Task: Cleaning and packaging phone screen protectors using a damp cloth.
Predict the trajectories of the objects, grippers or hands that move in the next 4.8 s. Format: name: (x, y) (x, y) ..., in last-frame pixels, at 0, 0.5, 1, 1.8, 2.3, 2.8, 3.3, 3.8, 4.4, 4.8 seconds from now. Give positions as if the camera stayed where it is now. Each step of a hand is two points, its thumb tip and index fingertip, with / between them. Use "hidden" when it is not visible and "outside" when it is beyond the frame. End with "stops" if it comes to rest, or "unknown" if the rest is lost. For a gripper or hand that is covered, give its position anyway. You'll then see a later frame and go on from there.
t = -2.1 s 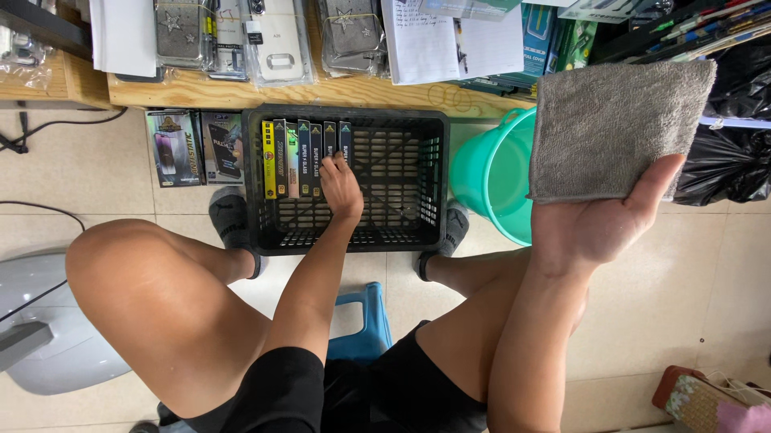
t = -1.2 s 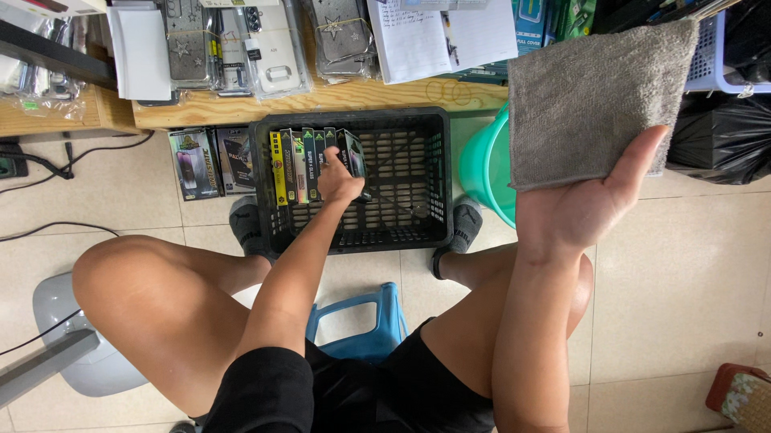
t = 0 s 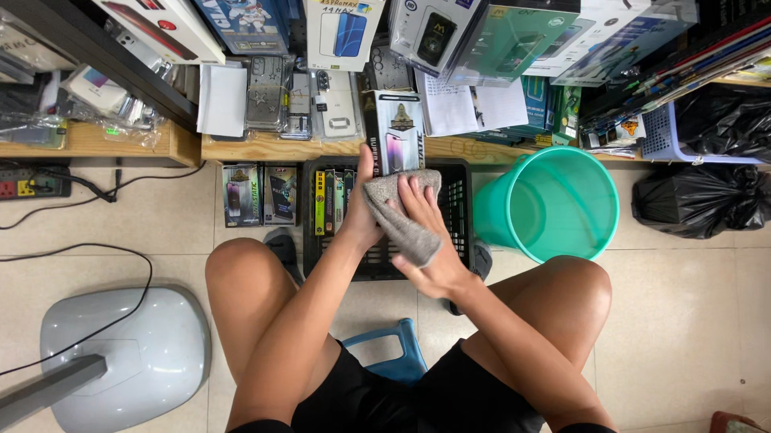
gray cleaning cloth: (402, 214) (488, 141) (450, 193) (505, 150) (431, 191) (430, 159) (437, 187) (433, 182) (488, 163) (456, 157)
anti-static screen protector box: (399, 147) (446, 210) (401, 148) (427, 181) (386, 165) (407, 212) (371, 156) (382, 170) (416, 174) (414, 177)
left hand: (373, 144)/(421, 148) (447, 202)/(455, 172) (386, 145)/(381, 126) (428, 185)/(413, 134) (372, 123)/(334, 101) (408, 161)/(418, 133) (321, 123)/(330, 99) (382, 132)/(358, 118) (418, 184)/(418, 155) (412, 180)/(417, 164)
right hand: (394, 261)/(385, 202) (482, 168)/(504, 124) (462, 200)/(446, 189) (547, 154)/(502, 129) (397, 200)/(407, 156) (434, 194)/(424, 142) (466, 170)/(438, 161) (418, 204)/(422, 177) (486, 180)/(479, 147) (451, 174)/(446, 133)

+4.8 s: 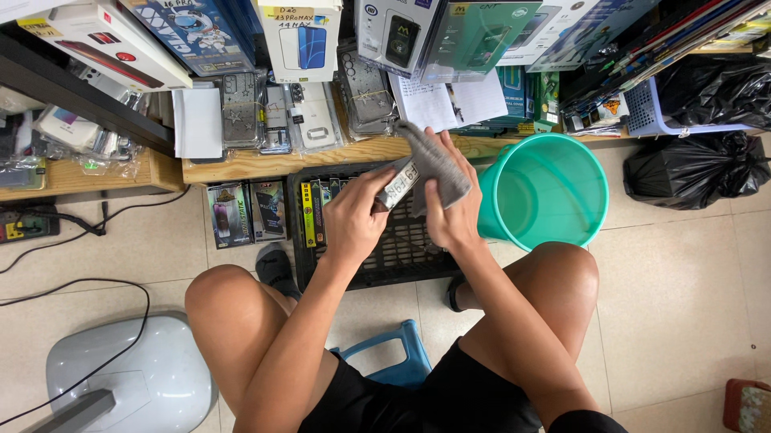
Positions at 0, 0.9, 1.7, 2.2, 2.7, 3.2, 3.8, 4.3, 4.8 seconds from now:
gray cleaning cloth: (435, 166) (370, 246) (384, 212) (429, 164) (584, 171) (573, 172) (565, 194) (570, 181) (553, 192)
anti-static screen protector box: (395, 189) (306, 158) (340, 177) (415, 222) (389, 199) (382, 204) (376, 211) (383, 213) (386, 211)
left hand: (394, 192)/(396, 177) (268, 151)/(250, 194) (319, 147)/(359, 154) (386, 196)/(396, 184) (360, 170)/(405, 162) (356, 177)/(394, 170) (351, 182)/(382, 179) (362, 181)/(392, 179) (363, 180)/(393, 179)
right hand: (431, 183)/(423, 142) (365, 233)/(374, 227) (365, 236)/(367, 205) (449, 182)/(430, 142) (643, 122)/(592, 143) (607, 161)/(602, 178) (602, 153)/(613, 185) (621, 150)/(619, 184) (596, 152)/(583, 173)

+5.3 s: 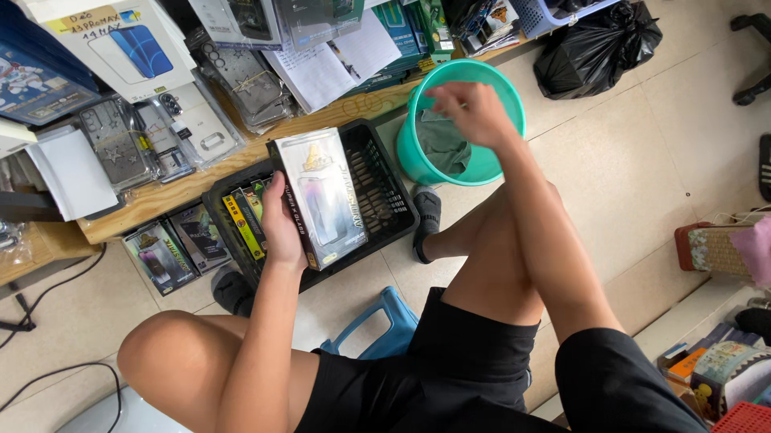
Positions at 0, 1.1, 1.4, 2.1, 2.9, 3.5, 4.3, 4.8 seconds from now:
anti-static screen protector box: (319, 198) (271, 176) (292, 177) (307, 169) (296, 173) (274, 173) (302, 186) (337, 195)
left hand: (285, 163)/(305, 166) (306, 191)/(242, 143) (306, 189)/(266, 145) (312, 183)/(289, 141) (317, 183)/(291, 159) (322, 184)/(267, 160) (345, 217)/(277, 148) (364, 231)/(320, 159)
right hand: (433, 90)/(426, 107) (311, 176)/(296, 171) (300, 186)/(303, 163) (311, 178)/(325, 175) (304, 188)/(316, 173) (316, 194)/(320, 194) (336, 215)/(336, 201) (338, 165)/(331, 157)

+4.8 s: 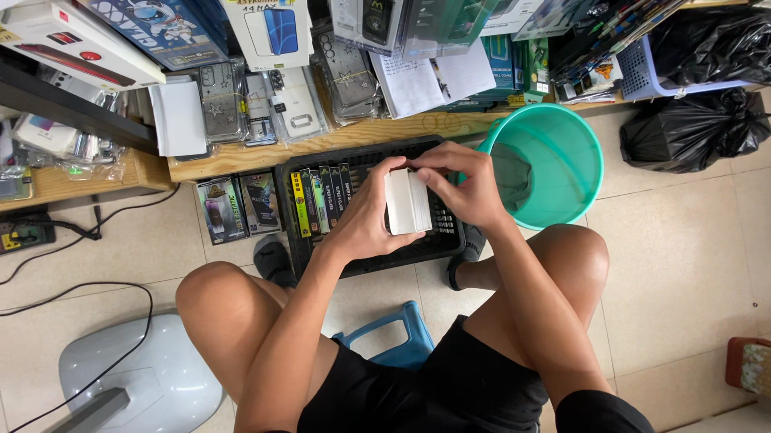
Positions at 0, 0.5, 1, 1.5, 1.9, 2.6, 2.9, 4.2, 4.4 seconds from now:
anti-static screen protector box: (407, 201) (408, 212) (387, 185) (393, 180) (395, 183) (414, 122) (383, 138) (383, 254) (367, 256)
stack of white-sleeved screen protectors: hidden hidden hidden hidden hidden hidden hidden (472, 113) (449, 116)
left hand: (420, 241)/(401, 163) (417, 246)/(414, 168) (401, 206)/(381, 152) (394, 201)/(384, 158) (409, 203)/(392, 154) (413, 186)/(332, 137) (389, 178)/(376, 157) (379, 254)/(355, 259) (361, 249)/(328, 261)
right hand: (418, 174)/(414, 164) (410, 168)/(415, 158) (390, 183)/(387, 159) (386, 183)/(393, 162) (398, 174)/(387, 159) (472, 116)/(450, 128) (442, 118)/(405, 139) (528, 113)/(509, 120) (503, 112)/(488, 123)

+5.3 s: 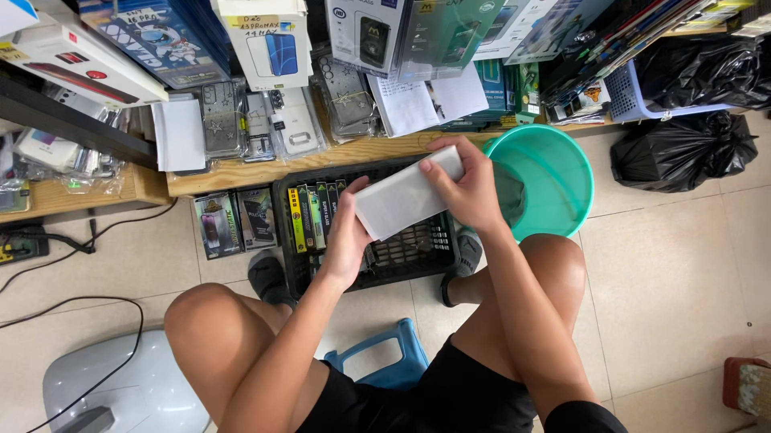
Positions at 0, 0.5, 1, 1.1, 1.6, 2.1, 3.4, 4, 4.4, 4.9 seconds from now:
stack of white-sleeved screen protectors: (407, 194) (403, 181) (385, 151) (395, 153) (382, 172) (375, 167) (351, 144) (350, 136) (353, 139) (364, 147)
left hand: (348, 196)/(368, 181) (367, 180)/(370, 179) (348, 177)/(338, 173) (358, 182)/(347, 176) (360, 171)/(407, 180) (381, 190)/(376, 176) (343, 171)/(336, 144) (321, 161)/(318, 143) (332, 161)/(341, 171) (358, 166)/(325, 149)
right hand: (424, 165)/(432, 147) (400, 213)/(430, 114) (402, 173)/(407, 145) (396, 182)/(407, 153) (390, 191)/(407, 149) (388, 208)/(388, 197) (394, 182)/(391, 188) (408, 174)/(404, 179) (399, 177)/(397, 180) (375, 190)/(378, 189)

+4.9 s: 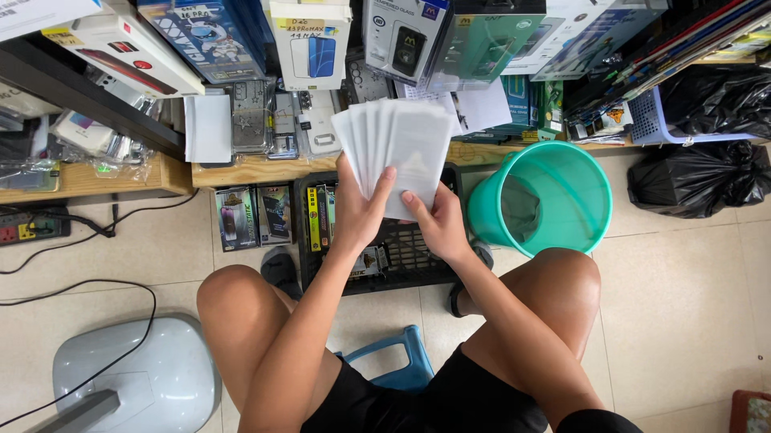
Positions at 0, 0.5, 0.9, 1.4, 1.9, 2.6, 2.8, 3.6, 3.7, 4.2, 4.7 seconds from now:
stack of white-sleeved screen protectors: (398, 152) (371, 181) (380, 185) (349, 188) (362, 196) (370, 193) (353, 195) (360, 206) (370, 208) (359, 214) (322, 222)
left hand: (394, 170)/(359, 150) (403, 176)/(357, 150) (430, 213)/(369, 146) (381, 185)/(330, 155) (381, 184)/(347, 170) (360, 187)/(368, 159) (348, 182)/(317, 135) (360, 191)/(356, 174) (369, 196)/(365, 175) (374, 195)/(356, 165) (383, 214)/(370, 186)
right hand: (404, 194)/(407, 194) (391, 211)/(409, 197) (420, 194)/(403, 176) (372, 234)/(377, 185) (391, 225)/(391, 213) (399, 218)/(382, 213) (391, 214)/(373, 208) (379, 221)/(364, 197) (391, 230)/(373, 223) (366, 229)/(377, 218) (322, 231)/(333, 234)

